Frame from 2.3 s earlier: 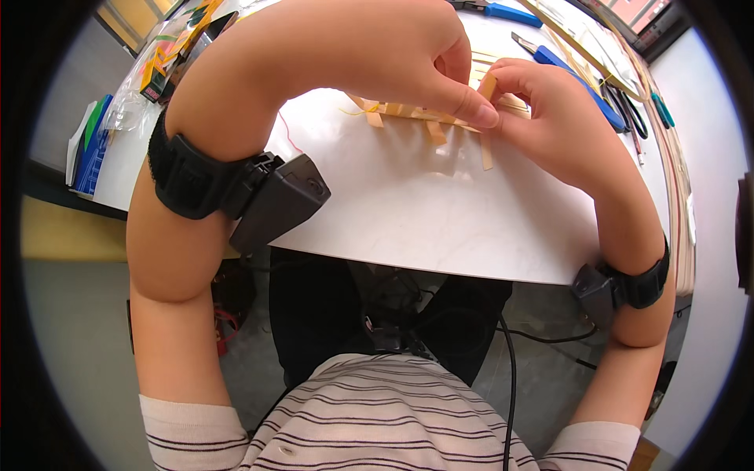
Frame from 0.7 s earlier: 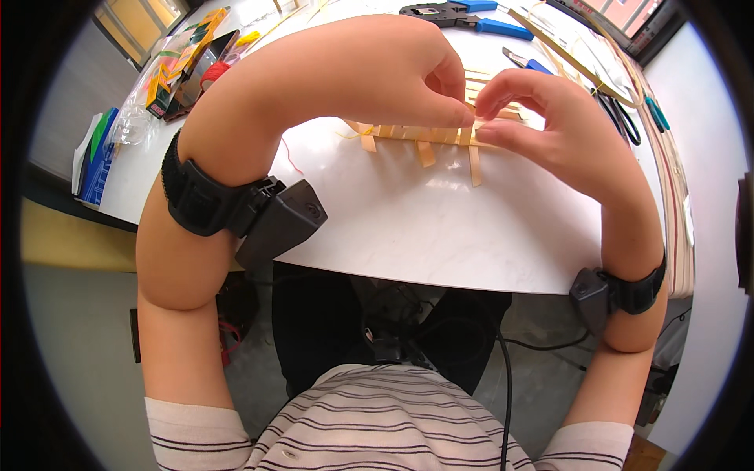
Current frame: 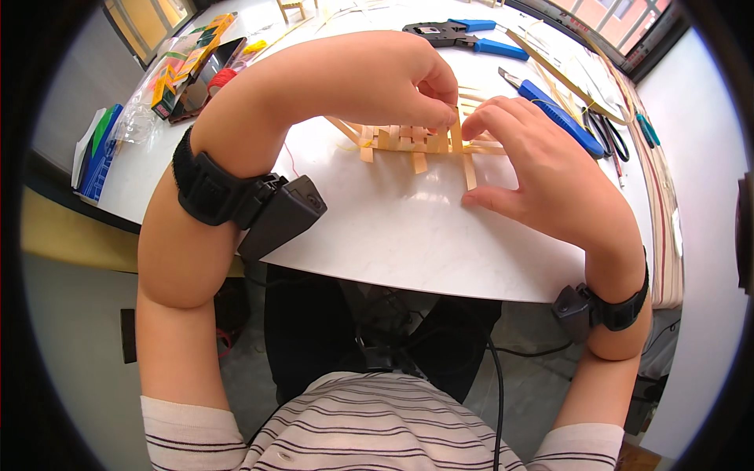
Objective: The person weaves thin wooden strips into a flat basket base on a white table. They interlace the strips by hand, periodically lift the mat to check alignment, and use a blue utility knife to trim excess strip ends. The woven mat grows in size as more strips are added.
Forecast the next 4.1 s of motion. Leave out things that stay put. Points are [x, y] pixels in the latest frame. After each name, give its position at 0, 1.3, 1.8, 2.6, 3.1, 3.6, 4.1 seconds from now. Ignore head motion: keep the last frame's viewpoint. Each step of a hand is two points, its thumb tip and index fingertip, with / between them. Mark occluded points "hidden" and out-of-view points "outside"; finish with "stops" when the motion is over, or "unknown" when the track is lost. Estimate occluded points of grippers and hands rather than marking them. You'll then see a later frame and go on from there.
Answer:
woven wooden strip mat: [418, 133] [429, 141] [464, 125] [453, 122] [450, 137] [450, 139] [453, 77]
left hand: [444, 119]/[429, 119] [443, 122]/[430, 119] [452, 148]/[434, 132] [418, 132]/[431, 131] [421, 157]/[418, 144] [406, 173]/[411, 153] [478, 56]/[463, 57]
right hand: [478, 194]/[476, 137] [471, 140]/[473, 133] [479, 139]/[475, 128] [492, 199]/[471, 157] [480, 209]/[454, 166] [485, 211]/[460, 166] [529, 109]/[524, 64]

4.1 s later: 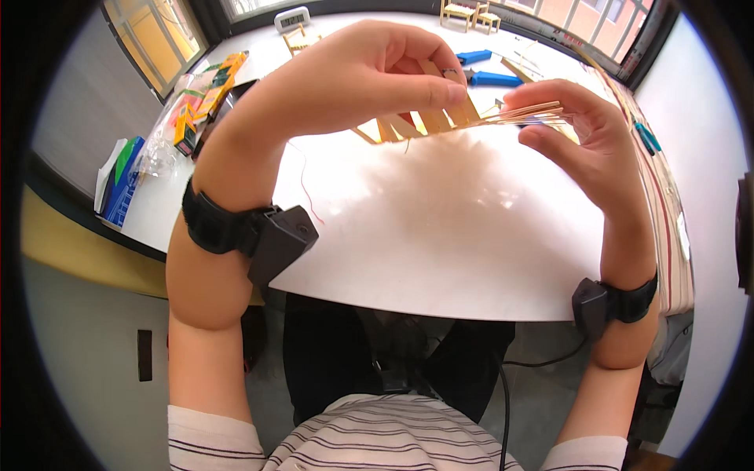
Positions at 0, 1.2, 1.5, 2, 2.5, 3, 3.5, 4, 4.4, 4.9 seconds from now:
woven wooden strip mat: [445, 120] [506, 121] [505, 120] [456, 177] [455, 224] [471, 118] [454, 144] [454, 204] [464, 213] [467, 211]
left hand: [464, 101]/[454, 101] [464, 62]/[462, 61] [468, 86]/[458, 78] [444, 83]/[438, 102] [473, 117]/[465, 133] [434, 32]/[412, 20] [379, 68]/[424, 21] [434, 203]/[436, 182] [434, 228]/[438, 210] [430, 226]/[438, 208]
right hand: [516, 143]/[510, 99] [566, 81]/[559, 78] [568, 79]/[559, 74] [564, 81]/[528, 83] [509, 118]/[492, 105] [565, 73]/[567, 66] [570, 154]/[585, 151] [527, 222]/[517, 198] [515, 239]/[505, 214] [513, 234]/[507, 219]

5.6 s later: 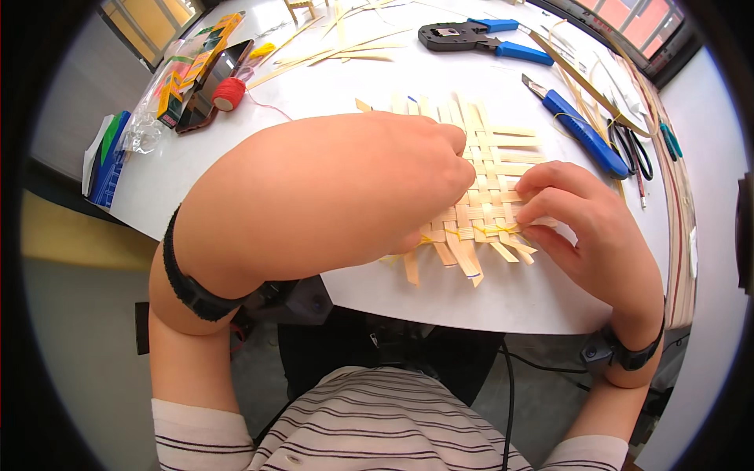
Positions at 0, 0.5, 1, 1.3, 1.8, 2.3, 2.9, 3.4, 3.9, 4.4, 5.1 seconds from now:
woven wooden strip mat: [471, 194] [473, 198] [472, 196] [471, 196] [474, 193] [475, 193] [473, 186] [473, 187] [470, 179] [513, 156] [550, 121]
left hand: [399, 222]/[427, 200] [397, 223]/[434, 204] [390, 219]/[427, 202] [393, 221]/[431, 203] [395, 221]/[433, 203] [397, 224]/[433, 202] [395, 219]/[428, 198] [390, 223]/[429, 199] [395, 238]/[428, 198] [463, 200]/[463, 184] outside
right hand: [535, 229]/[544, 224] [534, 231]/[544, 225] [532, 229]/[542, 222] [531, 230]/[542, 224] [531, 230]/[541, 221] [531, 233]/[541, 222] [532, 234]/[539, 223] [528, 230]/[538, 221] [534, 232]/[538, 219] [548, 212]/[552, 166] [661, 88]/[646, 73]

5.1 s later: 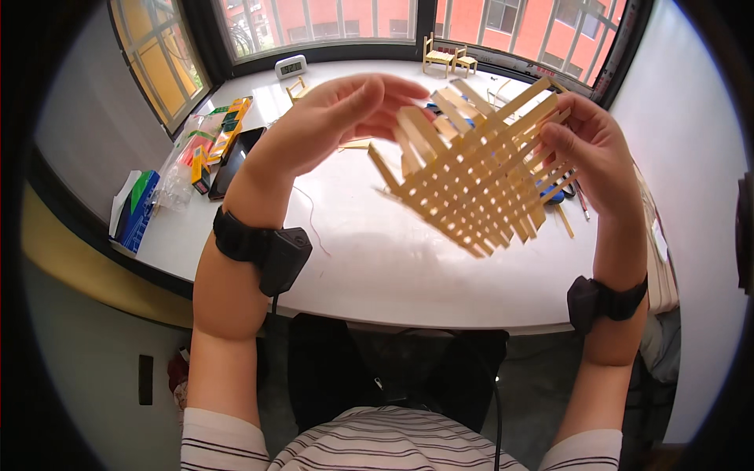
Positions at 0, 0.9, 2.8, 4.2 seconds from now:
woven wooden strip mat: [471, 177] [481, 150] [452, 196] [438, 199]
thin yellow thread: hidden hidden [560, 156] [522, 122]
left hand: [379, 84]/[421, 103] [437, 139]/[431, 129] [423, 247]/[430, 219] [403, 104]/[409, 109]
right hand: [544, 127]/[538, 119] [572, 96]/[560, 88] [595, 108]/[584, 105] [570, 113]/[564, 116]

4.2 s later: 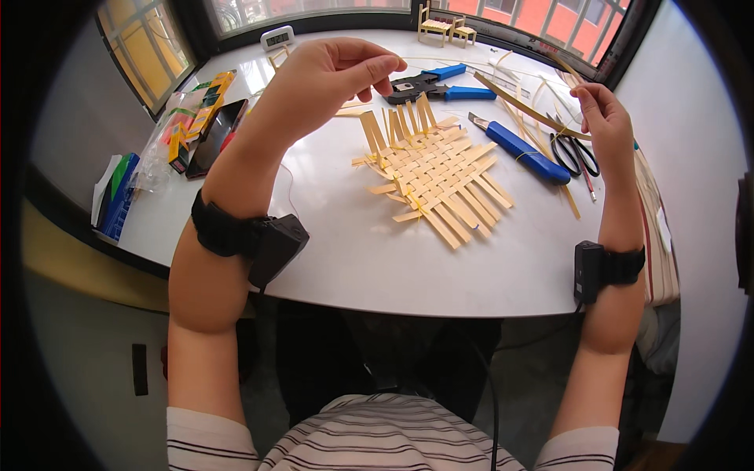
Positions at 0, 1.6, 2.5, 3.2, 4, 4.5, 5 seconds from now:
woven wooden strip mat: [434, 171] [434, 171] [447, 169] [447, 168] [460, 129] [456, 123] [462, 129]
thin yellow thread: [530, 88] [521, 147] [523, 151] [529, 151] [482, 125] [495, 137] [479, 99]
left hand: [394, 64]/[402, 71] [411, 225]/[433, 183] [414, 226]/[422, 196] [399, 208]/[422, 190] [434, 107]/[432, 105] [437, 92]/[437, 99] [435, 91]/[436, 100]
right hand: [578, 87]/[571, 91] [545, 97]/[539, 94] [538, 99]/[534, 99] [581, 80]/[573, 75] [492, 128]/[491, 121] [482, 86]/[480, 81] [485, 106]/[489, 96]

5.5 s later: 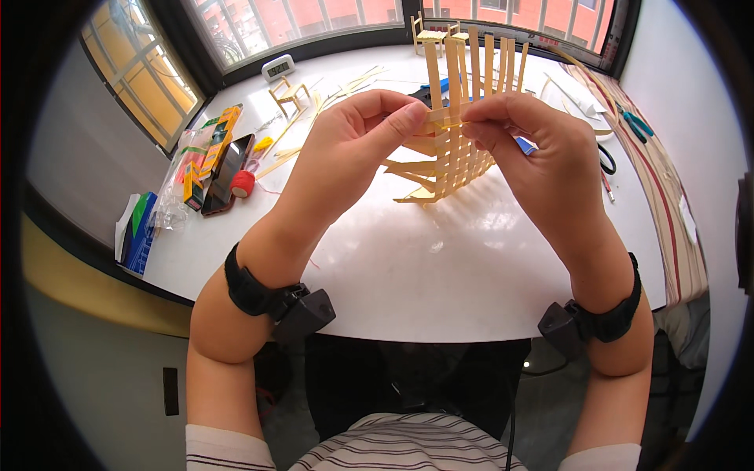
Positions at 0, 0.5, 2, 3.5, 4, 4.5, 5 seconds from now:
woven wooden strip mat: [457, 151] [459, 148] [456, 154] [448, 139] [463, 132] [461, 131] [431, 149]
thin yellow thread: [457, 124] [456, 114] [459, 123] [457, 186] [472, 248] [472, 248] [460, 275]
left hand: [418, 110]/[425, 116] [420, 109]/[427, 114] [429, 118]/[434, 119] [419, 114]/[412, 99] [413, 114]/[407, 104] [409, 117]/[400, 112] [406, 186]/[398, 177]
right hand: [474, 125]/[476, 115] [482, 121]/[477, 112] [471, 132]/[483, 132] [462, 176]/[458, 172] outside outside [475, 216]/[472, 210]

